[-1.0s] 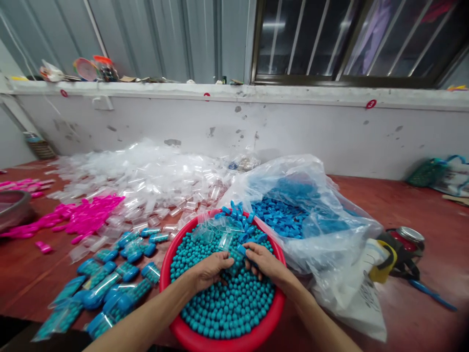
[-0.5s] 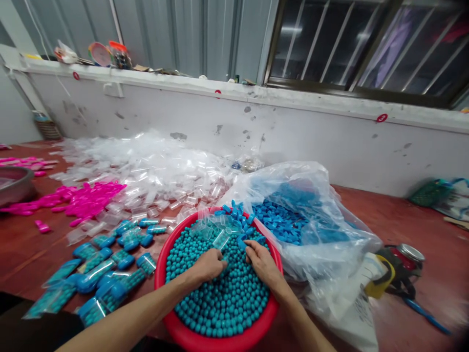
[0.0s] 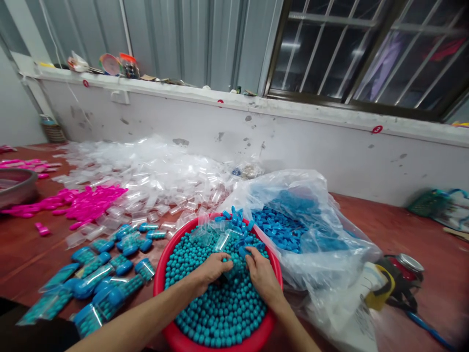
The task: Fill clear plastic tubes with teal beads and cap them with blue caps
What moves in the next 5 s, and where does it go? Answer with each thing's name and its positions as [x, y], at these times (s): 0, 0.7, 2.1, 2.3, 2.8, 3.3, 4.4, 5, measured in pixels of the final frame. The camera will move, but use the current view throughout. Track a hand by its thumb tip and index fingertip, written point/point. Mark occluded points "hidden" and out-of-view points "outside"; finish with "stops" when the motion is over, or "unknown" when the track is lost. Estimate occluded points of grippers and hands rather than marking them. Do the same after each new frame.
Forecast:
clear plastic tube: [228, 266] [228, 272] [222, 278] [224, 278] [224, 275] [224, 277] [225, 284] [175, 279]
blue cap: [243, 252] [234, 259] [226, 263] [230, 264] [229, 263] [228, 264] [226, 267] [173, 272]
left hand: [236, 264]/[234, 265] [229, 263]/[226, 264] [230, 268]/[232, 255] [231, 270]/[234, 255] [230, 268]/[232, 254] [230, 268]/[232, 257] [233, 270]/[234, 264] [159, 251]/[167, 237]
right hand: [248, 255]/[242, 249] [244, 260]/[236, 256] [238, 272]/[229, 268] [239, 269]/[234, 272] [238, 267]/[232, 268] [236, 271]/[229, 277] [214, 295]/[226, 260] [235, 264]/[230, 256]

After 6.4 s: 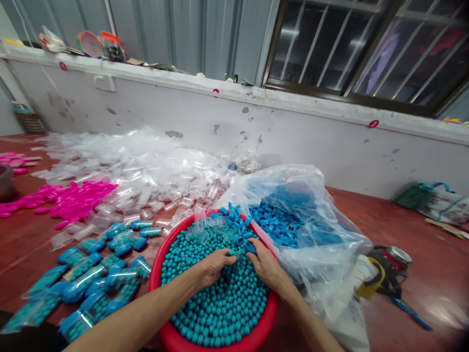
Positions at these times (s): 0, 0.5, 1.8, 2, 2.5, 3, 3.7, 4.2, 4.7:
clear plastic tube: [230, 260] [228, 266] [225, 271] [225, 275] [218, 277] [186, 284] [132, 296] stops
blue cap: [250, 247] [235, 251] [229, 257] [226, 257] [217, 262] hidden hidden hidden [128, 314]
left hand: [243, 260]/[239, 262] [235, 257]/[233, 260] [230, 265]/[229, 247] [232, 266]/[233, 250] [219, 266]/[223, 256] [158, 246]/[161, 230] [231, 274]/[235, 271] [233, 266]/[231, 259] [225, 259]/[222, 257]
right hand: [250, 251]/[245, 239] [241, 255]/[231, 246] [229, 272]/[227, 249] [220, 292]/[228, 251] [212, 294]/[219, 258] [232, 241]/[228, 237] [249, 247]/[243, 235] [242, 246]/[239, 242] [234, 251]/[232, 246]

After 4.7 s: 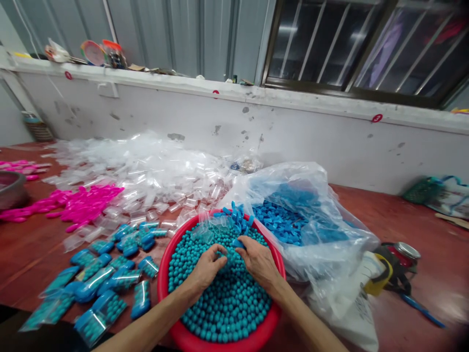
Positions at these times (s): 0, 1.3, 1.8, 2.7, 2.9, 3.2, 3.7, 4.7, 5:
clear plastic tube: [222, 259] [226, 269] [225, 272] [227, 269] [226, 275] [226, 279] [225, 281] [131, 252] [131, 252]
blue cap: [238, 244] [231, 254] [229, 260] [227, 255] [226, 259] [226, 260] [200, 254] [147, 243] [147, 243]
left hand: [230, 257]/[227, 256] [232, 259]/[229, 247] [232, 260]/[231, 252] [231, 261]/[231, 247] [232, 261]/[234, 251] [234, 260]/[235, 256] [231, 262]/[234, 256] [204, 249]/[212, 237] [213, 263]/[221, 247]
right hand: [239, 249]/[236, 245] [238, 256]/[230, 260] [237, 263]/[233, 272] [222, 283]/[226, 246] [218, 293]/[226, 247] [217, 293]/[224, 248] [215, 295]/[221, 247] [242, 253]/[237, 250] [238, 248]/[236, 239]

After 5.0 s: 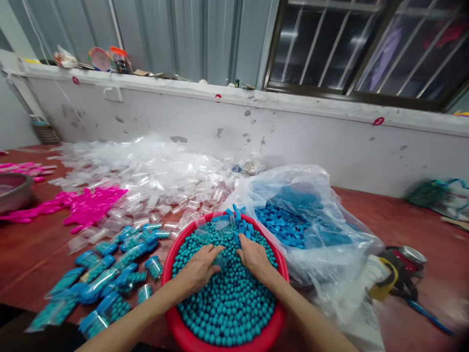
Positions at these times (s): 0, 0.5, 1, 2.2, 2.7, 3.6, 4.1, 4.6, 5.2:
clear plastic tube: [218, 262] [218, 265] hidden [233, 265] [235, 267] [231, 270] [231, 274] [234, 273] [232, 279]
blue cap: hidden hidden hidden [249, 241] [249, 244] [235, 257] [233, 262] [238, 258] [232, 263]
left hand: [216, 265]/[225, 249] [214, 243]/[213, 242] [237, 274]/[238, 270] [244, 259]/[239, 260] [241, 259]/[241, 257] [238, 260]/[239, 251] [240, 266]/[241, 256] [240, 266]/[239, 249] [238, 267]/[238, 261]
right hand: [241, 250]/[239, 241] [253, 267]/[243, 261] [258, 260]/[253, 262] [252, 255]/[245, 252] [254, 250]/[246, 241] [248, 266]/[236, 259] [246, 274]/[234, 269] [244, 262]/[238, 256] [225, 291]/[232, 259]

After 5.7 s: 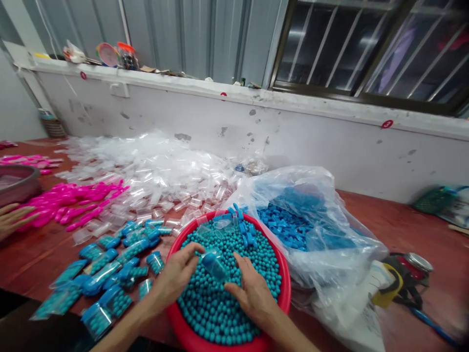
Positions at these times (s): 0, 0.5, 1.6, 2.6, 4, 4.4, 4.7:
clear plastic tube: [218, 269] hidden [141, 251] stops
blue cap: [209, 260] hidden [131, 254] stops
clear plastic tube: [210, 255] [210, 255] hidden [224, 256] [230, 265] stops
left hand: [205, 259]/[207, 255] [199, 286]/[210, 272] [217, 273]/[221, 267] [230, 262]/[231, 258] [236, 268]/[233, 267] [237, 265]/[232, 263] [232, 263]/[232, 259]
right hand: [224, 291]/[226, 259] [228, 273]/[223, 261] [240, 242]/[243, 239] [245, 253]/[243, 247] [247, 256]/[239, 251] [247, 257]/[238, 247] [247, 257]/[240, 246]

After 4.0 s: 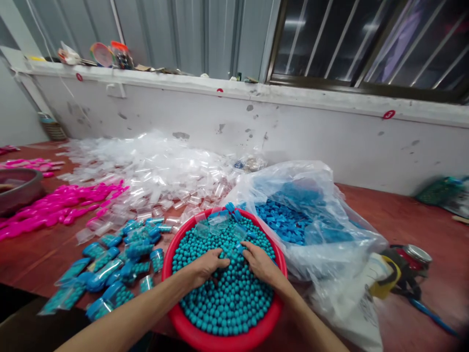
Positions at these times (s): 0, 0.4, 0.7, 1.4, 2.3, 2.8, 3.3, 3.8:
clear plastic tube: [226, 260] [227, 260] [228, 258] [227, 266] [229, 273] [226, 272] [227, 270] [224, 274]
blue cap: [243, 248] [237, 249] [239, 247] [235, 252] [236, 264] [231, 259] [231, 258] [226, 257]
left hand: [233, 263]/[231, 262] [233, 260]/[229, 258] [229, 259]/[229, 255] [233, 263]/[232, 261] [235, 270]/[240, 255] [232, 260]/[234, 252] [231, 261]/[232, 249] [230, 262]/[232, 255]
right hand: [245, 251]/[237, 246] [244, 252]/[236, 243] [244, 252]/[237, 242] [243, 261]/[235, 251] [245, 272]/[254, 280] [241, 257]/[242, 254] [239, 256]/[233, 244] [217, 285]/[224, 256]

